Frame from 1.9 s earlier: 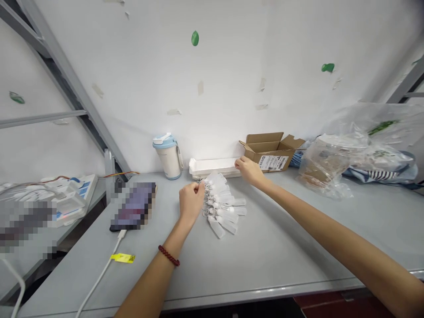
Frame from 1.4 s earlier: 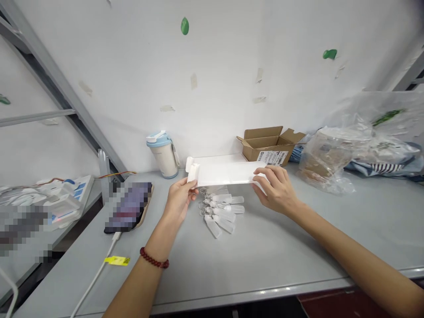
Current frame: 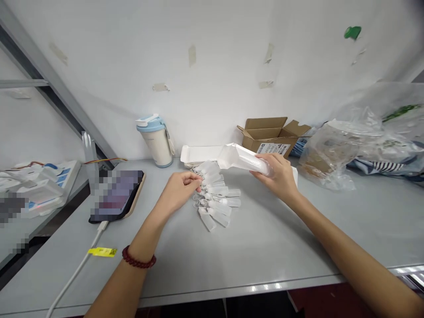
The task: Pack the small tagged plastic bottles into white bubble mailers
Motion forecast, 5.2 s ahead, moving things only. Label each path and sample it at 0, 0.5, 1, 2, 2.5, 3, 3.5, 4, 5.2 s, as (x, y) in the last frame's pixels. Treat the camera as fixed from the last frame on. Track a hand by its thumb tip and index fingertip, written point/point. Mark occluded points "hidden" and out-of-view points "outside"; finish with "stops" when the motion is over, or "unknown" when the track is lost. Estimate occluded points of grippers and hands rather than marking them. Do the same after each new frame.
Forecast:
white bubble mailer: (257, 163) (260, 168) (261, 173) (262, 172) (256, 178) (255, 178) (261, 170) (262, 168) (249, 180)
small tagged plastic bottle: (217, 190) (218, 191) (212, 169) (212, 166) hidden hidden hidden hidden hidden
small tagged plastic bottle: (221, 219) (221, 219) (221, 219) (221, 219) (221, 219) (221, 219) (221, 219) (218, 211) (212, 172)
left hand: (203, 181)/(204, 183) (211, 196)/(212, 197) (205, 174)/(204, 176) (205, 173)/(204, 179) (219, 183)/(221, 185) (220, 185)/(224, 182) (208, 193)/(208, 192) (211, 203)/(208, 210) (207, 174)/(209, 173)
right hand: (254, 169)/(254, 158) (255, 174)/(253, 161) (254, 179)/(249, 165) (254, 175)/(252, 164) (249, 183)/(245, 170) (247, 184)/(244, 170) (256, 174)/(254, 162) (255, 174)/(254, 161) (243, 187)/(239, 171)

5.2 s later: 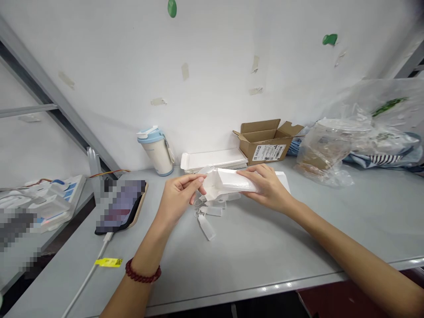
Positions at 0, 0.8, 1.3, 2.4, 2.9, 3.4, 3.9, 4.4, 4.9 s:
white bubble mailer: (246, 183) (234, 192) (239, 184) (257, 184) (280, 169) (278, 173) (276, 168) stops
left hand: (205, 179)/(207, 178) (221, 199)/(217, 199) (219, 185)/(218, 197) (221, 191)/(223, 180) (258, 174)/(253, 173) (234, 175)/(236, 173) (214, 165)/(215, 162) (214, 157)/(216, 160) (203, 164)/(204, 160)
right hand: (242, 190)/(236, 174) (238, 199)/(228, 182) (240, 195)/(232, 181) (254, 186)/(239, 187) (259, 166)/(262, 158) (252, 184)/(250, 175) (246, 186)/(243, 178) (245, 188)/(242, 179) (244, 190)/(242, 180)

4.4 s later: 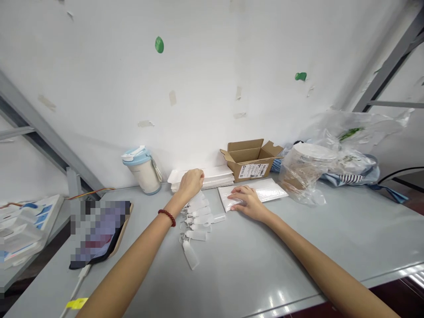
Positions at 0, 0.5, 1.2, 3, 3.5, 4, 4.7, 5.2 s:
white bubble mailer: (201, 175) (193, 179) (196, 182) (216, 194) (213, 189) (215, 192) (233, 210) (231, 207)
left hand: (201, 177)/(204, 179) (188, 190)/(190, 184) (194, 199)/(196, 190) (216, 216)/(219, 201) (212, 210)/(209, 192) (182, 193)/(184, 189) (207, 207)/(206, 205) (204, 205)/(200, 204)
right hand: (231, 207)/(229, 198) (229, 210)/(228, 199) (241, 194)/(239, 185) (244, 232)/(240, 207) (239, 196)/(223, 186) (237, 199)/(220, 186) (214, 228)/(213, 189) (222, 217)/(217, 185)

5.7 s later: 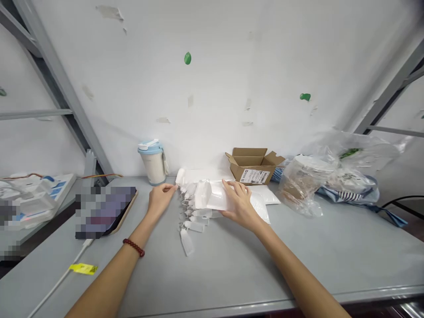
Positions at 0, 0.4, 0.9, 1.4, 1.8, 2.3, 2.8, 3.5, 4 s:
small tagged plastic bottle: hidden hidden hidden (190, 187) (180, 183) (199, 187) (201, 188) hidden hidden
small tagged plastic bottle: hidden hidden hidden hidden hidden hidden hidden (185, 189) (179, 176)
left hand: (177, 185)/(175, 189) (179, 187)/(179, 187) (184, 187)/(180, 187) (185, 188)/(178, 186) (178, 184)/(175, 182) (192, 188)/(193, 185) (190, 188)/(191, 187) (180, 190)/(179, 191) (178, 185)/(177, 186)
right hand: (221, 207)/(221, 178) (222, 208)/(223, 179) (226, 205)/(225, 177) (223, 212)/(221, 179) (226, 207)/(228, 176) (224, 204)/(231, 175) (223, 206)/(232, 174) (221, 209)/(228, 176) (222, 209)/(226, 177)

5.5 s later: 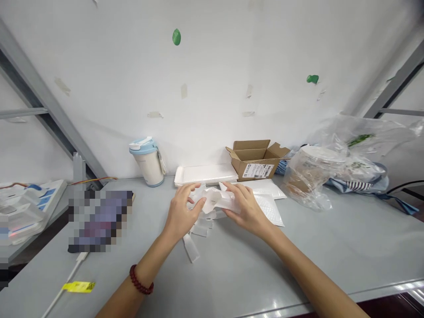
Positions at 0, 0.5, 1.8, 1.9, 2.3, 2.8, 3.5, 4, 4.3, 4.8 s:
white bubble mailer: (240, 205) (235, 205) (234, 194) (234, 195) (231, 198) (230, 200) (230, 205) (229, 204) (224, 205) (235, 199)
small tagged plastic bottle: (191, 248) (191, 248) (193, 211) (195, 207) (200, 199) hidden hidden hidden hidden hidden
left hand: (204, 198)/(203, 185) (211, 204)/(204, 211) (183, 196)/(178, 201) (185, 192)/(180, 197) (196, 190)/(192, 193) (204, 200)/(207, 200) (206, 210)/(204, 210) (202, 195)/(201, 197) (197, 188)/(196, 200) (204, 202)/(203, 185)
right hand: (226, 207)/(222, 182) (227, 212)/(218, 186) (240, 200)/(231, 184) (239, 201)/(230, 185) (237, 203)/(227, 186) (234, 205)/(226, 188) (235, 208)/(221, 191) (236, 207)/(218, 189) (229, 207)/(218, 190) (243, 199)/(226, 200)

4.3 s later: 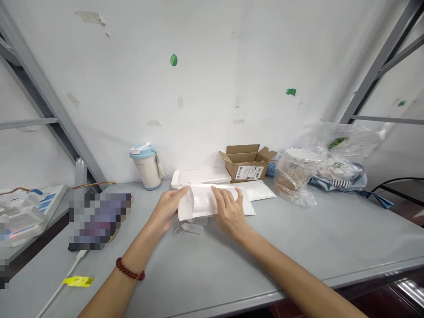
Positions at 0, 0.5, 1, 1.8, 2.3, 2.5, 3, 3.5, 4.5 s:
white bubble mailer: (216, 201) (228, 195) (265, 201) (270, 214) (261, 215) (258, 211) (264, 213) stops
white bubble mailer: (201, 177) (201, 177) (201, 177) (201, 177) (201, 177) (201, 177) (201, 177) (201, 174) (212, 194)
left hand: (192, 186)/(191, 198) (196, 197)/(196, 182) (235, 207)/(234, 210) (247, 240)/(247, 229) (245, 229)/(243, 223) (245, 229)/(241, 224) (191, 178)/(192, 179) (193, 177)/(193, 182) (181, 184)/(178, 182)
right hand: (221, 204)/(210, 188) (232, 194)/(217, 196) (236, 186)/(237, 192) (229, 204)/(229, 201) (227, 201)/(228, 201) (227, 201)/(228, 204) (232, 196)/(229, 199) (233, 193)/(231, 196) (229, 201)/(216, 194)

